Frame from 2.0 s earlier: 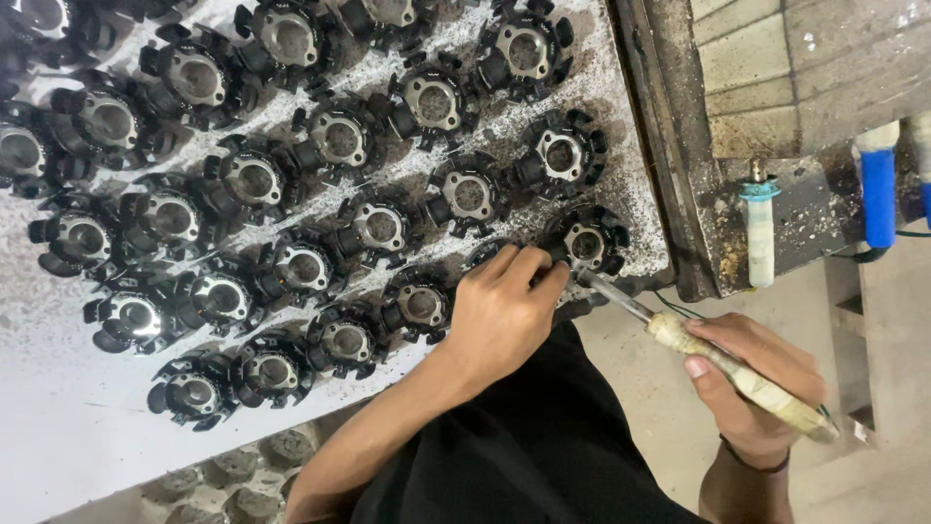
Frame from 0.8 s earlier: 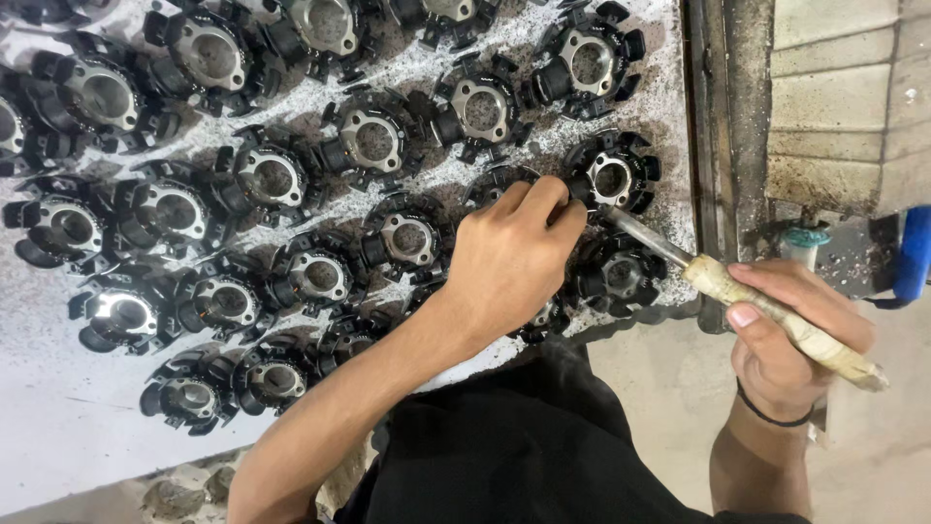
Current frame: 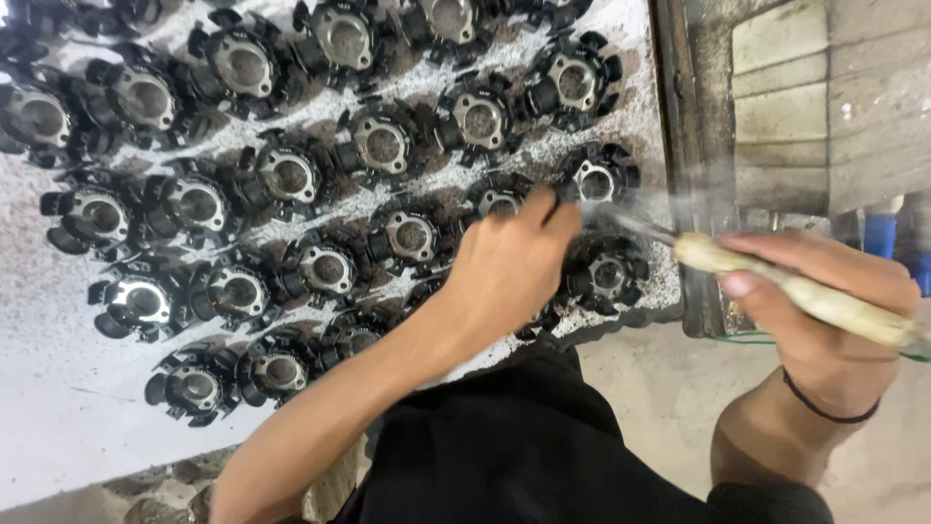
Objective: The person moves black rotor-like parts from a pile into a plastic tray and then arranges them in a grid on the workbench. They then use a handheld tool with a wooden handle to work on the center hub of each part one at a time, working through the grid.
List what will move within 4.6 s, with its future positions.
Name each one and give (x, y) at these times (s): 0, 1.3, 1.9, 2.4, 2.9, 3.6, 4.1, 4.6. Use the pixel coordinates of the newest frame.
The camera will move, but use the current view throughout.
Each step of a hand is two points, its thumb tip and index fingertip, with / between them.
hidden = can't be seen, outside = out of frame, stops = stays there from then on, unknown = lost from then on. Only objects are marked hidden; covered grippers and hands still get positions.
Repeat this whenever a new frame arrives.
soldering iron with tape-wrapped handle: (756, 274) (757, 128) (699, 57) outside outside outside outside outside
thin solder wire: hidden hidden (396, 286) (405, 301) (383, 306) (398, 280) (363, 212) (376, 223)
left hand: (555, 240)/(576, 217) (538, 141)/(562, 123) (504, 36)/(525, 16) (533, 23)/outside outside outside outside outside
right hand: (723, 273)/(732, 234) (735, 128)/(734, 99) (706, 73)/(725, 41) outside outside outside outside outside

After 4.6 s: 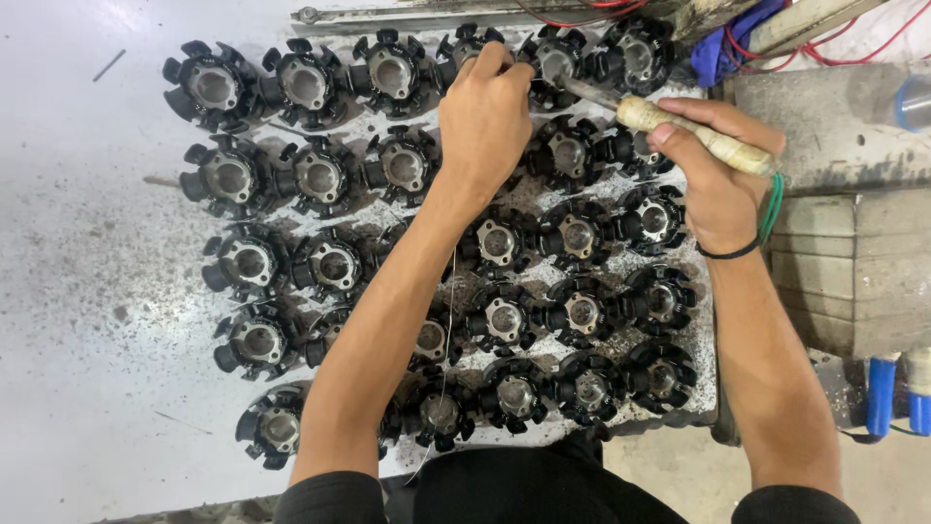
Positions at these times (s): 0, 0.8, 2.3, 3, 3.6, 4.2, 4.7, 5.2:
soldering iron with tape-wrapped handle: (665, 125) (669, 80) (667, 172) (680, 303) (679, 276) (669, 398) (676, 401) (680, 440)
thin solder wire: (451, 298) (457, 293) (462, 330) (398, 426) hidden hidden hidden hidden
left hand: (518, 89)/(525, 82) (532, 79)/(532, 68) (537, 166)/(550, 144) (525, 246)/(540, 233) (545, 244)/(558, 230) (528, 333)/(548, 312) (544, 340)/(559, 321) (514, 388)/(535, 365)
right hand: (660, 132)/(664, 107) (653, 77)/(648, 69) (648, 171)/(652, 154) (674, 305)/(683, 283) (660, 277)/(667, 254) (669, 403)/(676, 383) (654, 397)/(666, 371) (684, 448)/(686, 418)

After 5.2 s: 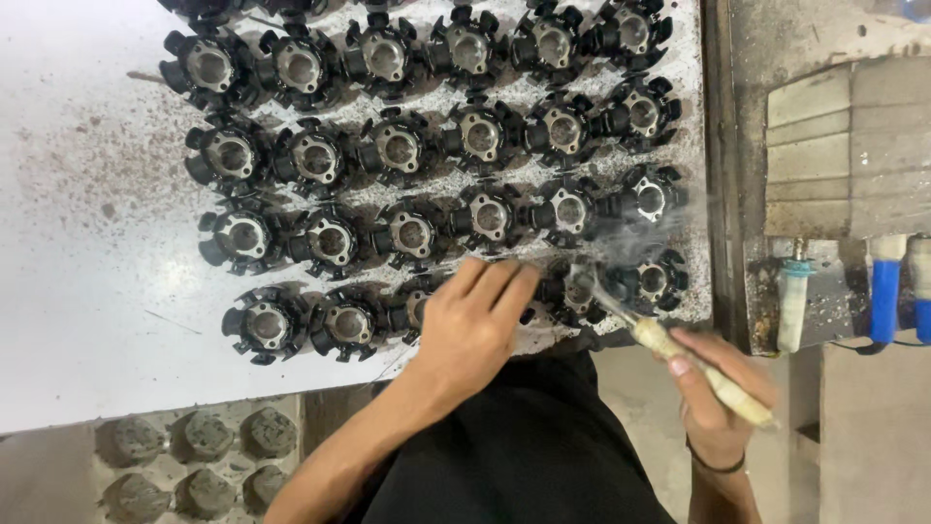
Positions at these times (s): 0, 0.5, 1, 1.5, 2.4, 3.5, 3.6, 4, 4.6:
soldering iron with tape-wrapped handle: (673, 351) (668, 400) (682, 391) (611, 392) (596, 402) (606, 303) (603, 299) (592, 285) (607, 202)
thin solder wire: hidden hidden hidden hidden hidden (373, 347) (377, 344) (389, 335) (337, 377)
left hand: (502, 292)/(522, 263) (537, 329)/(555, 305) (536, 319)/(552, 298) (455, 344)/(481, 310) (486, 344)/(496, 318) (471, 266)/(476, 244) (472, 267)/(475, 249) (482, 268)/(484, 245) (457, 158)/(465, 136)
right hand: (677, 357)/(679, 329) (662, 399)/(673, 376) (668, 390)/(674, 362) (612, 400)/(617, 374) (578, 395)/(586, 364) (602, 303)/(616, 280) (599, 298)/(611, 274) (572, 274)/(585, 260) (614, 211)/(633, 190)

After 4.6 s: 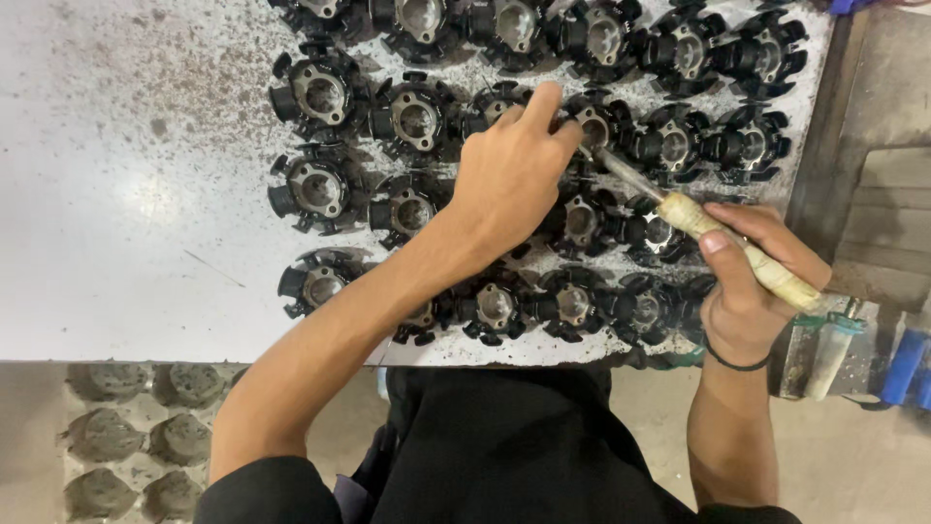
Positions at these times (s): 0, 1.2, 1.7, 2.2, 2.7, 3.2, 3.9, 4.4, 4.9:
soldering iron with tape-wrapped handle: (706, 229) (726, 160) (724, 126) (725, 92) (729, 48) (732, 40) (701, 178) (707, 161) outside
thin solder wire: (386, 354) hidden (414, 264) (413, 277) (415, 267) hidden hidden hidden hidden
left hand: (557, 147)/(575, 127) (558, 148)/(569, 138) (556, 43)/(580, 17) (554, 71)/(562, 57) (554, 63)/(571, 43) (576, 28)/(585, 5) (539, 151)/(553, 137) (557, 142)/(573, 112) outside
right hand: (713, 240)/(738, 223) (721, 155)/(722, 149) (733, 129)/(737, 107) (715, 92)/(716, 77) (737, 36)/(729, 37) (742, 31)/(732, 30) (692, 185)/(698, 157) (700, 163)/(703, 141) outside

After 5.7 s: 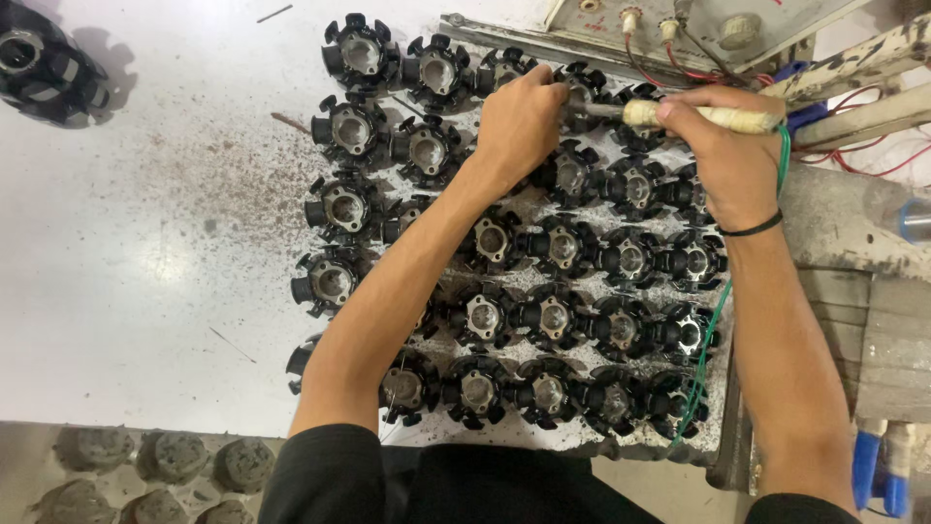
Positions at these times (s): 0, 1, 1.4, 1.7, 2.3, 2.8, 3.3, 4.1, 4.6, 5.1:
soldering iron with tape-wrapped handle: (675, 115) (612, 121) (607, 120) (612, 89) (613, 183) (606, 193) (606, 187) (604, 278) (597, 273) (598, 254)
thin solder wire: (428, 313) (395, 316) (399, 322) (404, 320) (393, 314) (401, 324) (407, 328) (361, 394) (368, 399) (364, 403)
left hand: (552, 111)/(560, 101) (474, 108)/(485, 94) (482, 113)/(485, 100) (490, 106)/(496, 96) (465, 154)/(480, 150) (475, 176)/(481, 165) (483, 170)/(491, 161) (450, 236)/(464, 223) (470, 252)/(476, 241) (482, 239)/(482, 232)
right hand: (668, 110)/(666, 104) (606, 120)/(606, 107) (600, 119)/(602, 104) (603, 84)/(605, 88) (616, 178)/(614, 165) (598, 195)/(598, 179) (595, 180)/(597, 171) (605, 273)/(604, 255) (590, 271)/(590, 257) (593, 249)/(592, 241)

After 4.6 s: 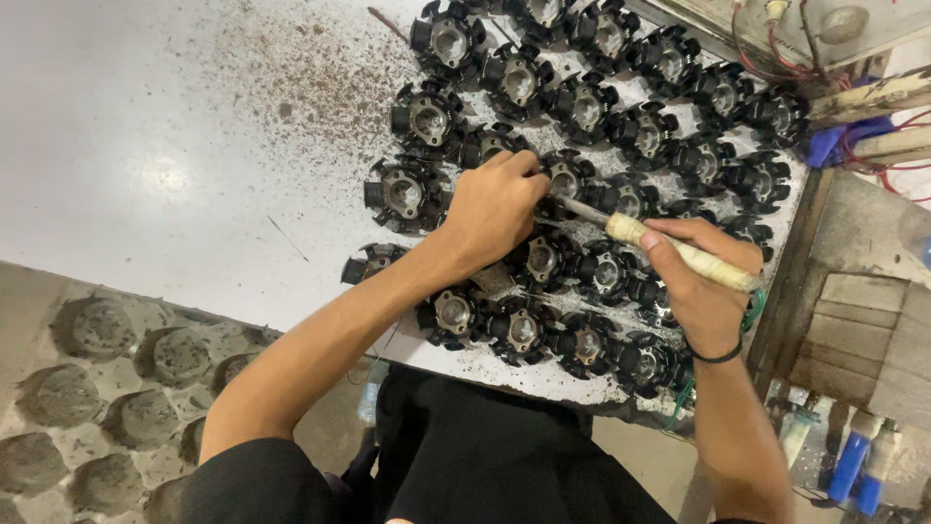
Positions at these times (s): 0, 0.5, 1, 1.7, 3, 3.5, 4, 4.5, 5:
soldering iron with tape-wrapped handle: (655, 242) (659, 223) (631, 341) (625, 353) (616, 351) (632, 378) (601, 439) (598, 446) (596, 446)
thin solder wire: (396, 330) (392, 334) hidden hidden (382, 345) hidden hidden hidden hidden
left hand: (524, 204)/(532, 194) (540, 191)/(542, 184) (487, 284)/(509, 257) (504, 304)/(521, 276) (500, 280)/(515, 258) (452, 340)/(475, 316) (475, 366)/(493, 340) (483, 376)/(498, 348) (483, 371)/(500, 343)
right hand: (649, 237)/(650, 225) (656, 217)/(654, 210) (628, 342)/(637, 320) (612, 345)/(626, 327) (602, 345)/(619, 328) (624, 376)/(631, 356) (596, 444)/(608, 418) (585, 445)/(600, 425) (589, 439)/(603, 420)

